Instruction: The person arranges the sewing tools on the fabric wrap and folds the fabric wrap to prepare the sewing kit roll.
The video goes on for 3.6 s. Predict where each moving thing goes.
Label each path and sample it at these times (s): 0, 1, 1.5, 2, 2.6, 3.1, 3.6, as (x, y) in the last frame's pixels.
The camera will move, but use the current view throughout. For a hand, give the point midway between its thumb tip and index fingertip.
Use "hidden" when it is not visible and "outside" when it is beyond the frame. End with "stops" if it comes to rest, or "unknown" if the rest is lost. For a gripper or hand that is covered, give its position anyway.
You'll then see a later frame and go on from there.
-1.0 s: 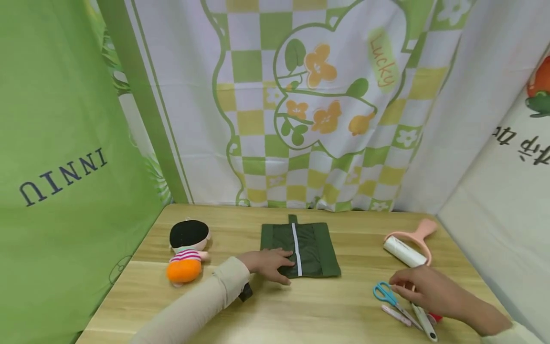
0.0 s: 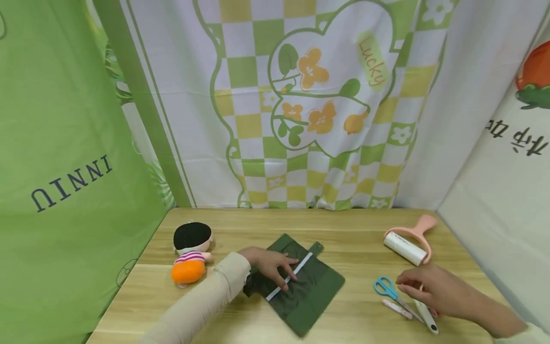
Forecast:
dark green fabric wrap: (294, 283) (304, 299) stops
blue-handled scissors: (392, 293) (384, 289) (348, 237) (275, 252) (275, 280) (274, 289) hidden
left hand: (300, 275) (276, 294) (276, 286) (273, 286) (272, 287) (272, 287) (276, 282)
right hand: (399, 285) (375, 276) (344, 226) (279, 239) (277, 264) (278, 273) unknown

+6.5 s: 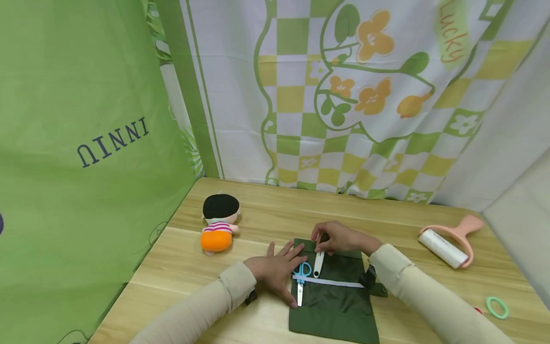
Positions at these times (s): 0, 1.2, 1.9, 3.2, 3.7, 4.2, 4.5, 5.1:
white thread snips with black cap: (320, 258) (314, 286) stops
red thread spool: (478, 311) (478, 311) (478, 311) hidden hidden hidden (474, 313) (368, 265)
right hand: (319, 245) (317, 265) (319, 263) (365, 241) (436, 298) (452, 304) (466, 315) (363, 264)

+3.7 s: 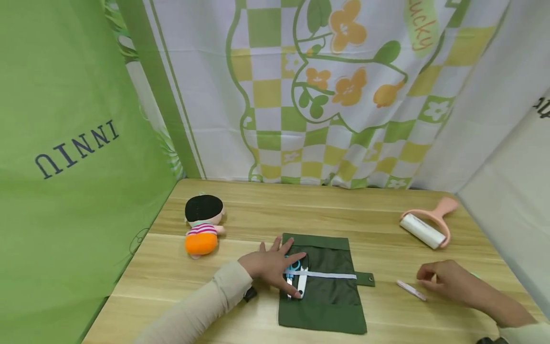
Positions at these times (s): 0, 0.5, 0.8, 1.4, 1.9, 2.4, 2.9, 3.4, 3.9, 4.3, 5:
red thread spool: hidden hidden (452, 293) (350, 256) (322, 263) (320, 268) (319, 275) (323, 267) (322, 269) stops
right hand: (418, 281) (433, 285) (446, 294) (348, 254) (320, 257) (322, 269) (319, 269) (322, 261) (325, 266) stops

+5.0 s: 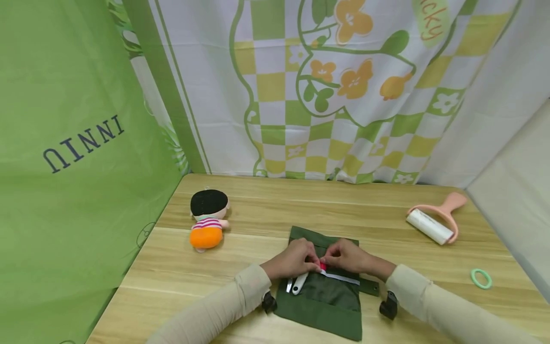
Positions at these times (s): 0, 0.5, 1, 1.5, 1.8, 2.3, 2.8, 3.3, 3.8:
dark green fabric wrap: (321, 281) (321, 281) (321, 281) (321, 282) (321, 282) (320, 282) (319, 279) (316, 267) (317, 267)
blue-handled scissors: (290, 284) (290, 284) (290, 284) hidden hidden hidden (298, 272) (287, 265) (286, 262)
red thread spool: (323, 266) (322, 267) (323, 270) (321, 273) (321, 274) (320, 276) (319, 274) (314, 262) (314, 261)
slim pale pink sewing tool: (416, 285) (416, 285) (416, 285) (416, 285) (416, 285) (416, 285) (416, 285) (408, 283) (332, 243)
left hand: (323, 269) (323, 270) (325, 264) (324, 269) (324, 268) (324, 270) (317, 267) (311, 257) (302, 261)
right hand: (328, 262) (327, 267) (329, 267) (328, 270) (327, 270) (330, 268) (416, 265) (402, 278) (334, 235)

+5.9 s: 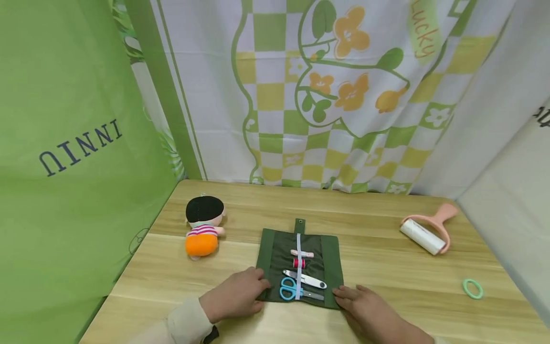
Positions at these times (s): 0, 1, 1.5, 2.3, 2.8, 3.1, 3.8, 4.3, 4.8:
dark green fabric wrap: (300, 267) (305, 268) (303, 266) (305, 269) (303, 270) (303, 269) (306, 272) stops
blue-handled scissors: (296, 290) (296, 270) (293, 267) hidden hidden hidden hidden hidden hidden
right hand: (339, 307) (348, 277) (345, 285) (345, 267) (340, 262) (338, 262) (341, 269) (341, 265) (312, 245)

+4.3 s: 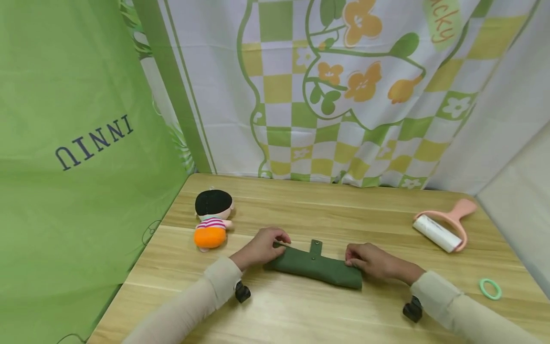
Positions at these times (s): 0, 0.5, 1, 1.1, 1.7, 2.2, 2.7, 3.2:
left hand: (293, 246) (310, 259) stops
right hand: (349, 261) (320, 240) (315, 246) (314, 249) (313, 258) (315, 260) (315, 268) (316, 268)

